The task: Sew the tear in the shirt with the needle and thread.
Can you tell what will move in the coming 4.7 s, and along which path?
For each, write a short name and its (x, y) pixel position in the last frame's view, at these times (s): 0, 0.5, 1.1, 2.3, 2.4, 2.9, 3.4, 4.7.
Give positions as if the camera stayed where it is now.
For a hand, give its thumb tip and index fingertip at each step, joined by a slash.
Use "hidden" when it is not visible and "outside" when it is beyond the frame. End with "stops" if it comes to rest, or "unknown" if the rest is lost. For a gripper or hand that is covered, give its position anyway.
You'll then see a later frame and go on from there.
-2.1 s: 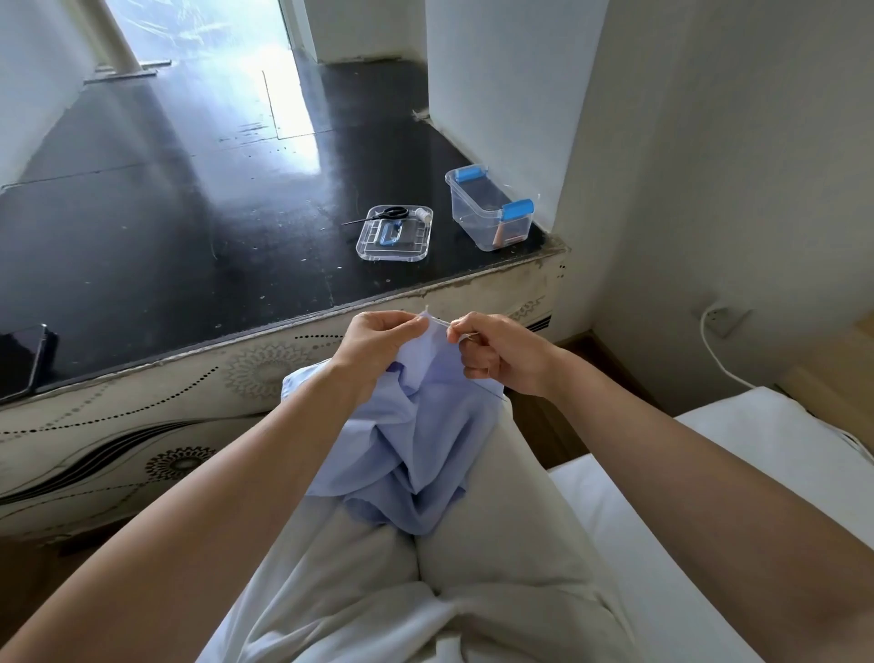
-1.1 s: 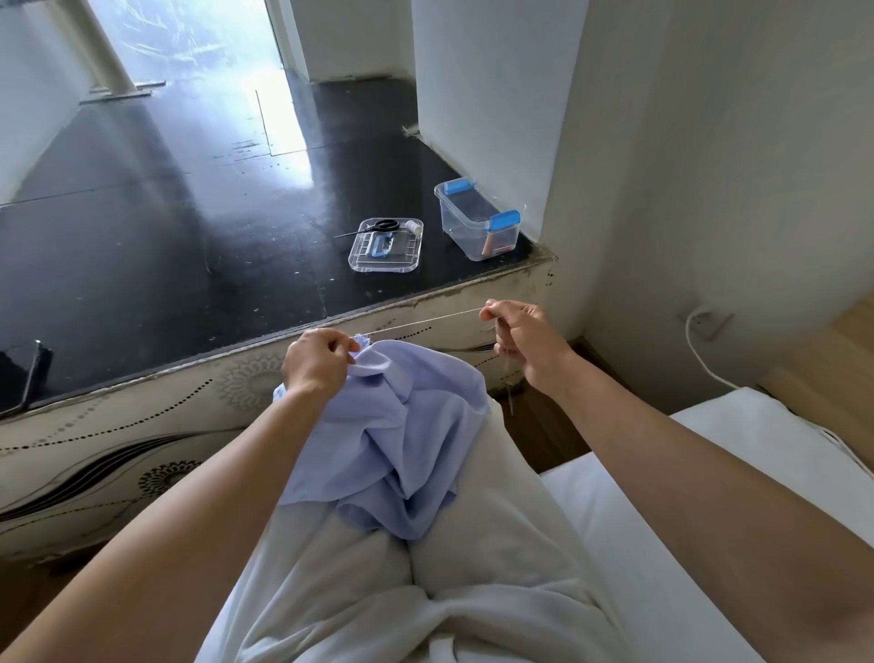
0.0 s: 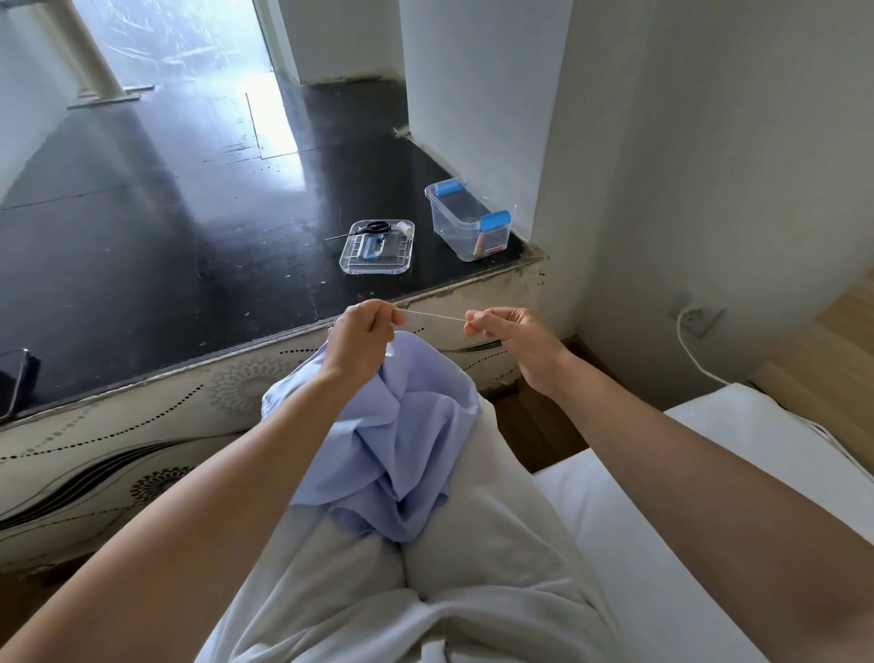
sewing needle with white thread: (460, 320) (475, 295) (427, 315) (400, 330) (402, 329) (429, 304) (439, 310) (452, 319)
left hand: (378, 312)/(400, 325) (389, 322)/(409, 336) (364, 352)/(359, 340) (382, 342)/(387, 345) (376, 341)/(383, 344) (366, 324)/(363, 345) (377, 319)/(373, 321) (387, 319)/(389, 327)
right hand: (468, 313)/(468, 332) (494, 282)/(491, 282) (424, 336)/(422, 333) (409, 328)/(398, 343) (408, 333)/(409, 352) (417, 312)/(422, 313) (422, 319)/(428, 316) (431, 314)/(431, 322)

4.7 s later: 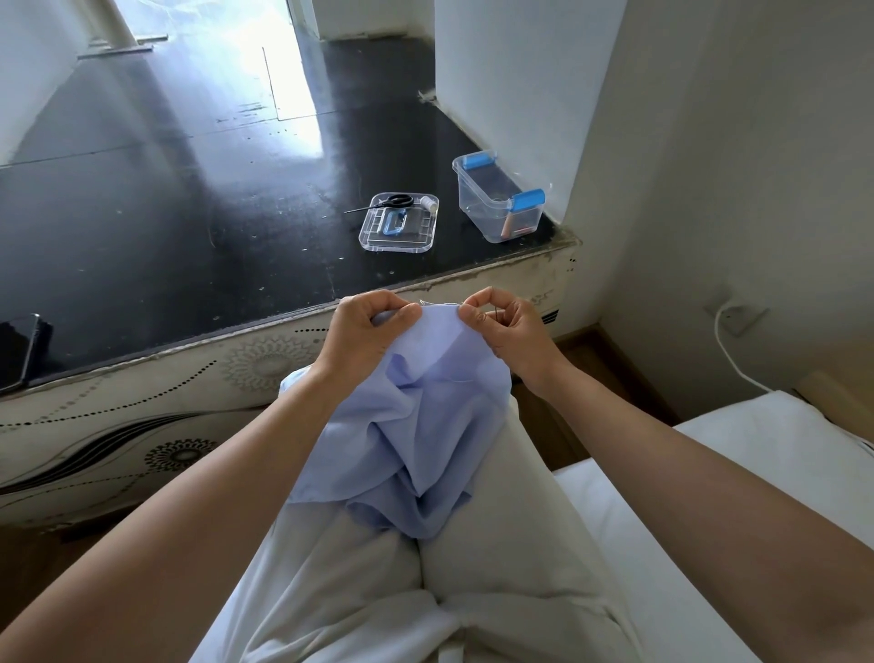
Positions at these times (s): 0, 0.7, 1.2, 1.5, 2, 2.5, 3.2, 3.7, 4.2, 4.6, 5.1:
sewing needle with white thread: (485, 312) (458, 318) (503, 317) (485, 329) (465, 316) (466, 318) (466, 319) (464, 318) (478, 339) (470, 333) (469, 334)
left hand: (413, 308)/(416, 317) (427, 308)/(431, 311) (410, 303)/(416, 308) (401, 304)/(411, 311) (411, 314)/(422, 318) (417, 315)/(427, 318) (436, 324)/(437, 328) (435, 325)/(437, 326) (432, 326)/(438, 323) (427, 321)/(436, 316) (426, 322)/(436, 318)
right hand: (462, 306)/(461, 314) (426, 319)/(441, 322) (500, 312)/(509, 330) (481, 326)/(490, 347) (468, 301)/(476, 317) (462, 304)/(444, 302) (458, 323)/(462, 326) (460, 324)/(462, 327) (479, 319)/(473, 310) (483, 328)/(459, 319) (477, 329)/(454, 324)

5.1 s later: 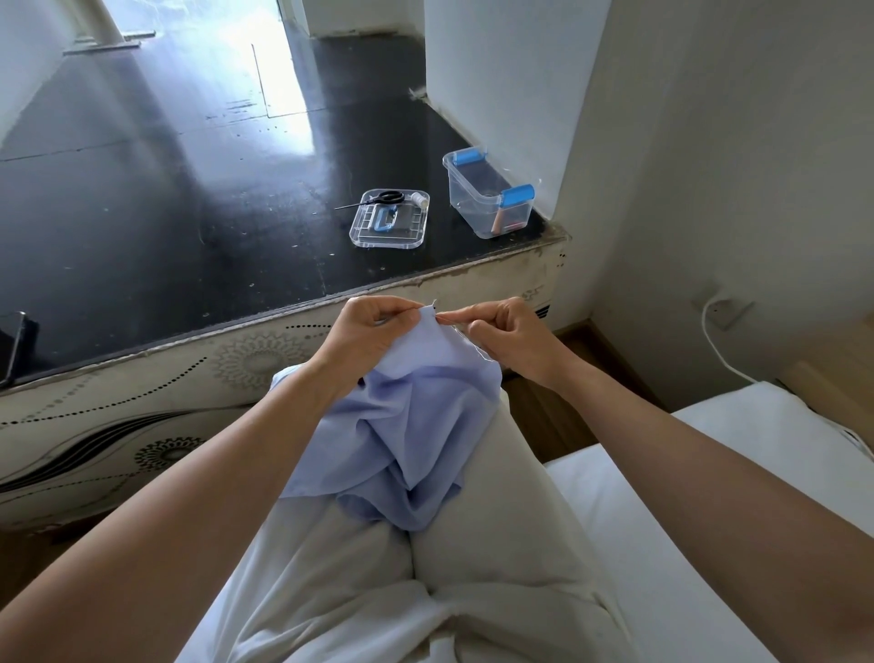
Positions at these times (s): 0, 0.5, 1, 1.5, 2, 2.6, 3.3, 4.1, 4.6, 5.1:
sewing needle with white thread: (457, 327) (456, 331) (449, 332) (448, 330) (446, 330) (445, 333) (436, 328) (432, 321) (425, 324) (521, 325)
left hand: (415, 315)/(425, 310) (417, 327)/(434, 322) (411, 326)/(419, 325) (421, 328)/(422, 329) (418, 330)/(418, 332) (416, 332)/(421, 336) (421, 331)/(426, 339) (435, 316)/(433, 331) (434, 323)/(436, 336) (398, 310)/(409, 316)
right hand: (465, 321)/(443, 317) (466, 330)/(433, 304) (459, 330)/(449, 338) (448, 328)/(432, 328) (455, 329)/(439, 335) (456, 332)/(437, 338) (435, 331)/(428, 336) (438, 327)/(436, 330) (423, 324)/(424, 321) (538, 274)/(532, 279)

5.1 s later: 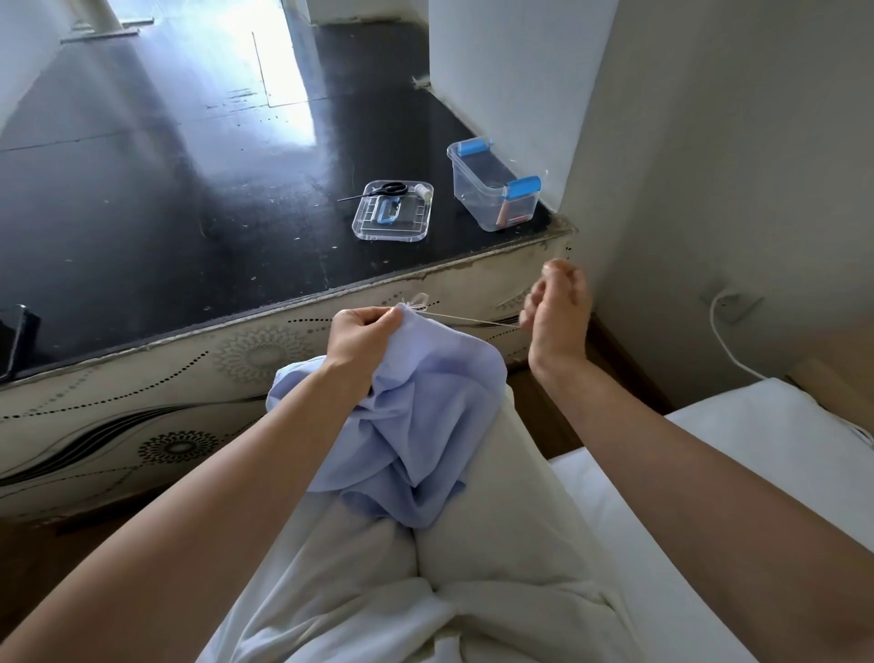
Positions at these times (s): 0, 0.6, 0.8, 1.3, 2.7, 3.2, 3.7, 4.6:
sewing needle with white thread: (529, 321) (452, 287) (446, 287) (434, 374) (448, 295) (469, 290) (461, 307) (461, 329)
left hand: (402, 305)/(414, 312) (413, 301)/(418, 306) (422, 300)/(425, 309) (398, 294)/(403, 296) (435, 321)/(443, 327) (420, 319)/(420, 325) (423, 317)/(424, 324) (424, 321)/(437, 322)
right hand: (546, 269)/(541, 274) (429, 308)/(439, 308) (422, 305)/(432, 308) (441, 418)/(436, 424) (452, 305)/(435, 317) (455, 313)/(457, 321) (455, 316)/(457, 325) (466, 323)/(449, 321)

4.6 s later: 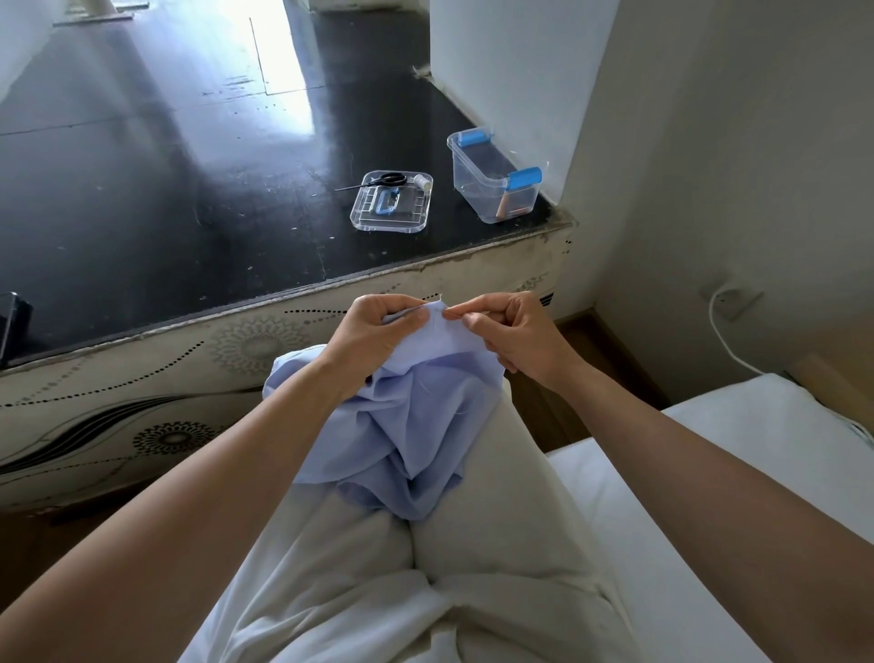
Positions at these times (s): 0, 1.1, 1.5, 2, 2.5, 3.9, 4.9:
sewing needle with white thread: (460, 320) (452, 340) (450, 336) (453, 327) (446, 323) (429, 317) (433, 294)
left hand: (423, 311)/(436, 312) (423, 328)/(432, 339) (425, 330)/(426, 337) (425, 324)/(427, 328) (427, 326)/(436, 334) (417, 310)/(422, 319) (424, 300)/(420, 311)
right hand: (465, 313)/(448, 312) (456, 335)/(449, 338) (456, 330)/(448, 333) (464, 327)/(451, 334) (452, 325)/(444, 331) (427, 298)/(433, 302) (419, 304)/(428, 307)

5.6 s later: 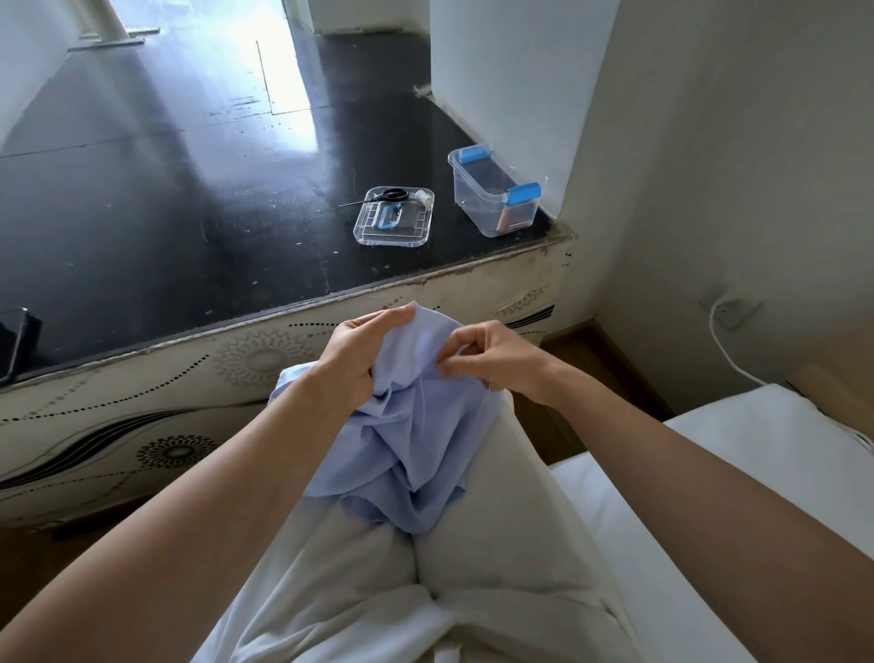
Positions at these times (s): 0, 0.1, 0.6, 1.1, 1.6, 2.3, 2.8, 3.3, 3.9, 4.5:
sewing needle with white thread: (444, 353) (456, 318) (454, 336) (454, 342) (453, 346) (458, 336) (459, 330) (458, 334) (456, 336) (445, 326)
left hand: (421, 310)/(414, 320) (423, 311)/(420, 316) (441, 343)/(447, 346) (426, 349)/(420, 354) (418, 343)/(427, 354) (424, 335)/(425, 344) (421, 330)/(423, 342) (423, 341)/(427, 343) (429, 342)/(437, 353) (436, 334)/(446, 339)
right hand: (438, 367)/(438, 369) (455, 334)/(452, 332) (450, 308)/(445, 330) (448, 339)/(461, 370) (450, 348)/(474, 378) (457, 330)/(465, 353) (456, 329)/(463, 349) (460, 335)/(464, 356) (458, 331)/(455, 356) (449, 323)/(444, 343)

